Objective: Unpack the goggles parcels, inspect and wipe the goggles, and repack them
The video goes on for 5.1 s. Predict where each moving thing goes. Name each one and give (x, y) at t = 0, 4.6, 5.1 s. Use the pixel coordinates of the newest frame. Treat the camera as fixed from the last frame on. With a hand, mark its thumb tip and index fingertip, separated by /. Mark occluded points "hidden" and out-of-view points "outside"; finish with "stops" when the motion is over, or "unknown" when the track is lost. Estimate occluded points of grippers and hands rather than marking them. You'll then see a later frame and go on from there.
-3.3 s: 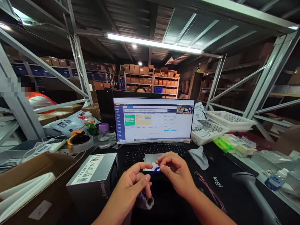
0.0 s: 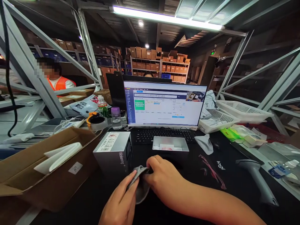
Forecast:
grey drawstring pouch with blue cord: (142, 184) (138, 177) (138, 177)
translucent white protective sleeve: hidden (259, 137) (188, 149)
left hand: (133, 192)/(141, 181) (166, 194)/(166, 175) (153, 196)/(165, 188)
right hand: (147, 182)/(148, 184) (274, 136)/(270, 137) (202, 139)/(199, 140)

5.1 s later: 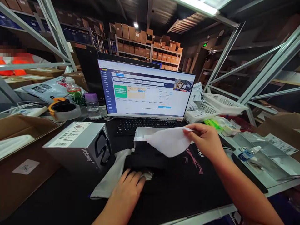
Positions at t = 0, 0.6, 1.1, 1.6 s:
translucent white protective sleeve: (169, 141) (154, 156) (153, 165) (139, 158)
left hand: (131, 189)/(145, 179) (145, 180)/(149, 166) (128, 191)/(139, 179) (122, 161)/(119, 160)
right hand: (184, 130)/(182, 131) (153, 173)/(150, 173) (167, 185)/(165, 171) (166, 161)/(164, 160)

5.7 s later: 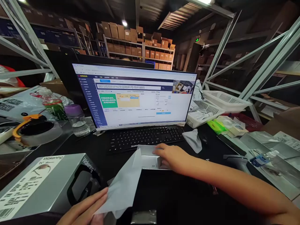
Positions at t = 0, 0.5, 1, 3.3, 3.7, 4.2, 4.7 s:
translucent white protective sleeve: hidden hidden (142, 189) (154, 217) outside (156, 181) (134, 217)
pink goggles with red lens: (212, 186) (204, 175) (208, 181) outside outside outside hidden
right hand: (165, 161)/(155, 157) (227, 183)/(208, 177) (224, 200)/(219, 205) outside outside outside unknown

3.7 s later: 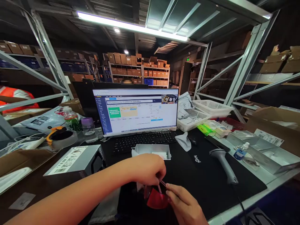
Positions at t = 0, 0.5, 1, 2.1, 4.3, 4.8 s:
grey drawstring pouch with blue cord: (109, 205) (109, 205) (109, 205) (109, 205) (119, 168) (131, 170)
translucent white protective sleeve: (143, 186) (147, 162) (132, 181) (128, 188) (144, 189) (152, 193)
pink goggles with red lens: (158, 196) (161, 184) hidden (131, 192) (138, 183) hidden
left hand: (156, 179)/(158, 184) (140, 191)/(136, 199) (147, 199)/(151, 206) (139, 218)/outside (120, 187)/(132, 162) (137, 199)/(149, 183)
right hand: (171, 199)/(164, 193) (168, 201)/(164, 201) unknown

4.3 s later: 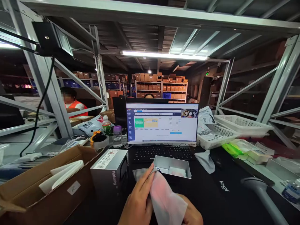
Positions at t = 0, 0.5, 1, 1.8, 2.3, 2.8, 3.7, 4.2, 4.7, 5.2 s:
grey drawstring pouch with blue cord: (142, 174) (153, 179) (157, 186) (152, 185) (156, 188) (161, 195) (159, 198) (176, 182) (149, 205) (156, 201)
translucent white protective sleeve: (166, 201) (174, 209) (173, 208) hidden hidden hidden hidden hidden hidden hidden
black zippered goggles case: (148, 199) (148, 199) (148, 199) (148, 199) (148, 199) (148, 199) (145, 188) (155, 200) (148, 189) (154, 207)
left hand: (143, 193)/(156, 170) (159, 211)/(172, 195) outside/(143, 209) (159, 214)/(159, 216) unknown

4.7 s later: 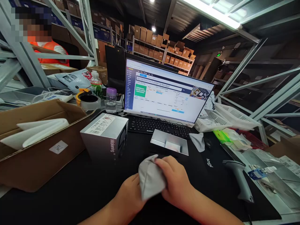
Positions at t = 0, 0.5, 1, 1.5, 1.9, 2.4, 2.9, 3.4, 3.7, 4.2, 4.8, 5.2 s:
grey drawstring pouch with blue cord: (151, 177) (157, 172) (161, 171) (160, 174) hidden hidden hidden hidden hidden hidden hidden hidden
black zippered goggles case: (152, 164) (158, 179) (162, 174) (160, 179) (161, 173) (148, 173) (141, 173) (146, 166) (159, 175) (161, 192) (200, 159) (171, 145)
left hand: (149, 186)/(154, 188) (147, 190)/(155, 180) (141, 190)/(151, 178) (138, 191)/(150, 184) (146, 185)/(154, 176) (145, 186)/(149, 164) (146, 171)/(147, 168) (145, 166)/(149, 163) (155, 180)/(158, 174) (159, 208)/(164, 177) (154, 154)/(152, 140) (157, 165)/(157, 153)
right hand: (164, 179)/(156, 163) (160, 183)/(150, 165) (170, 205)/(167, 181) (172, 192)/(164, 183) (168, 189)/(164, 155) (165, 189)/(162, 157) (146, 211)/(148, 220) (176, 201)/(182, 218) (189, 151)/(189, 167) (164, 149)/(158, 152) (217, 148)/(212, 135) (186, 137)/(190, 134)

